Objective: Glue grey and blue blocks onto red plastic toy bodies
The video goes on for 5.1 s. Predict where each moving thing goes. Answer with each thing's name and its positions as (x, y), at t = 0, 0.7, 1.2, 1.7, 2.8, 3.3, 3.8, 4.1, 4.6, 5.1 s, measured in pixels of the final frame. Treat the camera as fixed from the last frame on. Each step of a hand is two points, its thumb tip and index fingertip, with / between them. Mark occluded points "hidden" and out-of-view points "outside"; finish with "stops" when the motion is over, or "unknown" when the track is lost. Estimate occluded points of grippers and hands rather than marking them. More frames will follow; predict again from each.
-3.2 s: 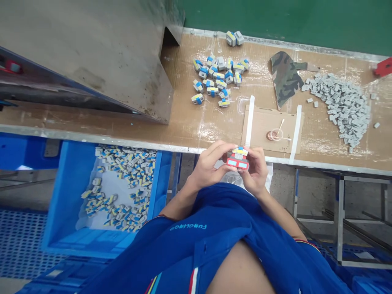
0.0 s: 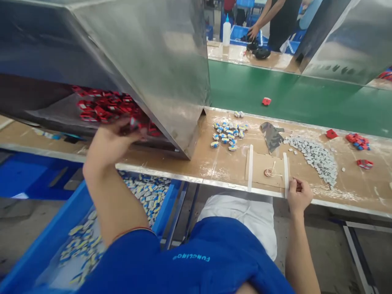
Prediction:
red plastic toy body with grey stripe: (134, 124) (258, 183) (263, 187) (262, 183) (260, 177) stops
left hand: (155, 124)/(152, 128) (260, 184)/(260, 180) (266, 197)/(269, 182) (265, 190)/(266, 177) (263, 183)/(262, 175) (263, 184)/(262, 175) (265, 186)/(261, 177) (265, 185)/(260, 177) stops
right hand: (294, 179)/(293, 179) (257, 200)/(265, 184) (266, 194)/(266, 184) (277, 188)/(279, 184) (279, 168)/(280, 169) (284, 169)/(288, 169) (282, 175)/(286, 174) (276, 178)/(279, 175) (271, 179)/(273, 178) (279, 176)/(281, 175)

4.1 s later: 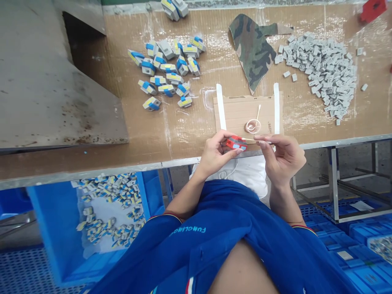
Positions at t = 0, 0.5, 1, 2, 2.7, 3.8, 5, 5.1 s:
cotton swab: (257, 140) (253, 143) (258, 138) (259, 132) stops
small grey block: hidden hidden hidden (305, 73) (296, 104) (254, 152) (240, 151) (239, 150)
left hand: (245, 153)/(237, 140) (245, 153)/(236, 140) (244, 150)/(236, 140) (236, 147)/(231, 138) (237, 147)/(232, 139) (239, 158)/(240, 141) (238, 155)/(241, 142) (237, 155)/(241, 143)
right hand: (258, 143)/(263, 140) (251, 146)/(253, 144) (263, 141)/(267, 139) (299, 72)/(300, 75) (295, 106)/(292, 107) (255, 155)/(252, 154) (243, 150)/(238, 156) (242, 151)/(238, 158)

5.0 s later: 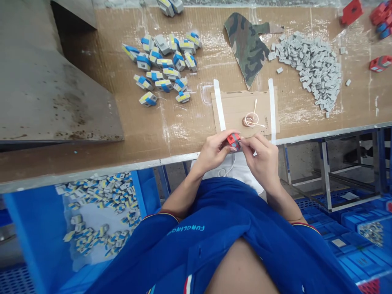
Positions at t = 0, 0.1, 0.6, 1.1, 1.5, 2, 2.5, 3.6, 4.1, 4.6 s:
left hand: (237, 147)/(240, 135) (236, 148)/(240, 135) (240, 157)/(245, 137) (239, 149)/(241, 133) (237, 148)/(239, 136) stops
right hand: (242, 142)/(238, 148) (241, 142)/(237, 150) (243, 148)/(243, 150) (244, 145)/(241, 148) (240, 144)/(236, 150) (241, 149)/(243, 150) (240, 146)/(245, 155) (241, 151)/(242, 157) (239, 152)/(244, 157) (240, 151)/(244, 158)

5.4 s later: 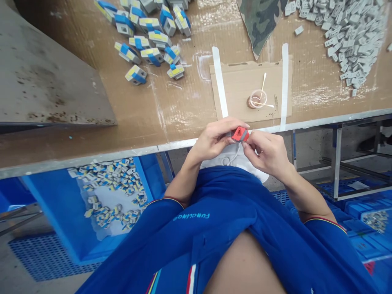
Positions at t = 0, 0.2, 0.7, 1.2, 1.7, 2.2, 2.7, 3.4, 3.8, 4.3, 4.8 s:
red plastic toy body with grey stripe: (240, 135) (240, 132) (240, 134) (241, 131) (240, 133) (242, 129) (241, 124) stops
cotton swab: (265, 105) (265, 105) (265, 105) (265, 105) (265, 105) (265, 105) (265, 105) (268, 88) (277, 95) (262, 115) (258, 116)
left hand: (240, 144)/(252, 130) (240, 141)/(251, 127) (239, 143)/(250, 130) (239, 140)/(249, 126) (238, 140)/(252, 127) (243, 141)/(246, 123) (246, 137)/(244, 113) (244, 132)/(245, 114) stops
right hand: (245, 144)/(251, 153) (247, 142)/(248, 151) (245, 144)/(249, 152) (245, 141)/(247, 148) (244, 141)/(247, 150) (247, 137)/(251, 145) (274, 113)/(281, 98) (269, 87)/(269, 86) (287, 89)/(289, 97) (263, 115)/(268, 111) (258, 117)/(262, 113)

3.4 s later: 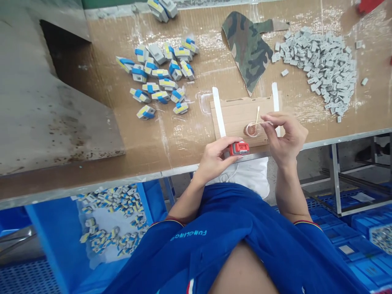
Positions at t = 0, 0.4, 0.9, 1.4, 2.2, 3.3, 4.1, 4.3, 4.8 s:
red plastic toy body with grey stripe: (239, 149) (239, 149) (240, 150) (239, 150) (239, 151) (239, 151) (234, 149) (231, 149) (232, 156)
cotton swab: (262, 123) (271, 128) (258, 147) (255, 146) (258, 148) (263, 129) stops
grey block with blue and yellow top: (187, 70) (187, 70) (187, 70) (187, 70) (187, 70) (187, 70) (188, 66) (195, 70) (274, 144)
left hand: (243, 159)/(243, 142) (244, 159)/(242, 142) (245, 161)/(244, 144) (246, 160)/(243, 144) (245, 160)/(244, 145) (242, 158)/(242, 145) (239, 156)/(237, 142) (236, 158)/(238, 140) (236, 169)/(237, 150)
right hand: (263, 123)/(263, 122) (278, 124)/(280, 129) (258, 147)/(263, 144) (254, 148)/(258, 144) (258, 150)/(259, 149) (267, 128)/(266, 130) (188, 74)/(183, 64) (197, 77)/(187, 66) (269, 158)/(270, 127)

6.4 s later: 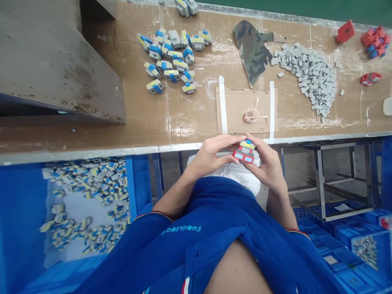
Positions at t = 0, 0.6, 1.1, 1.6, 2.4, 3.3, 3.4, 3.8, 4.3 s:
red plastic toy body with grey stripe: (243, 155) (240, 161) (235, 159) (238, 165) (231, 162) (236, 161) (236, 160) (235, 160) (234, 163)
grey block with blue and yellow top: (247, 145) (244, 151) (237, 148) (239, 156) (233, 150) (238, 149) (237, 149) (236, 152) (234, 155)
left hand: (242, 164)/(247, 140) (240, 170)/(240, 140) (233, 164)/(234, 142) (236, 172)/(236, 150) (228, 167)/(230, 143) (233, 166)/(237, 142) (233, 167)/(237, 143) (234, 167)/(235, 145) (232, 165)/(231, 151)
right hand: (239, 161)/(243, 134) (239, 164)/(246, 140) (234, 162)/(238, 142) (237, 169)/(240, 149) (233, 168)/(239, 143) (235, 165)/(239, 144) (236, 165)/(241, 145) (235, 164)/(238, 146) (235, 164)/(236, 150)

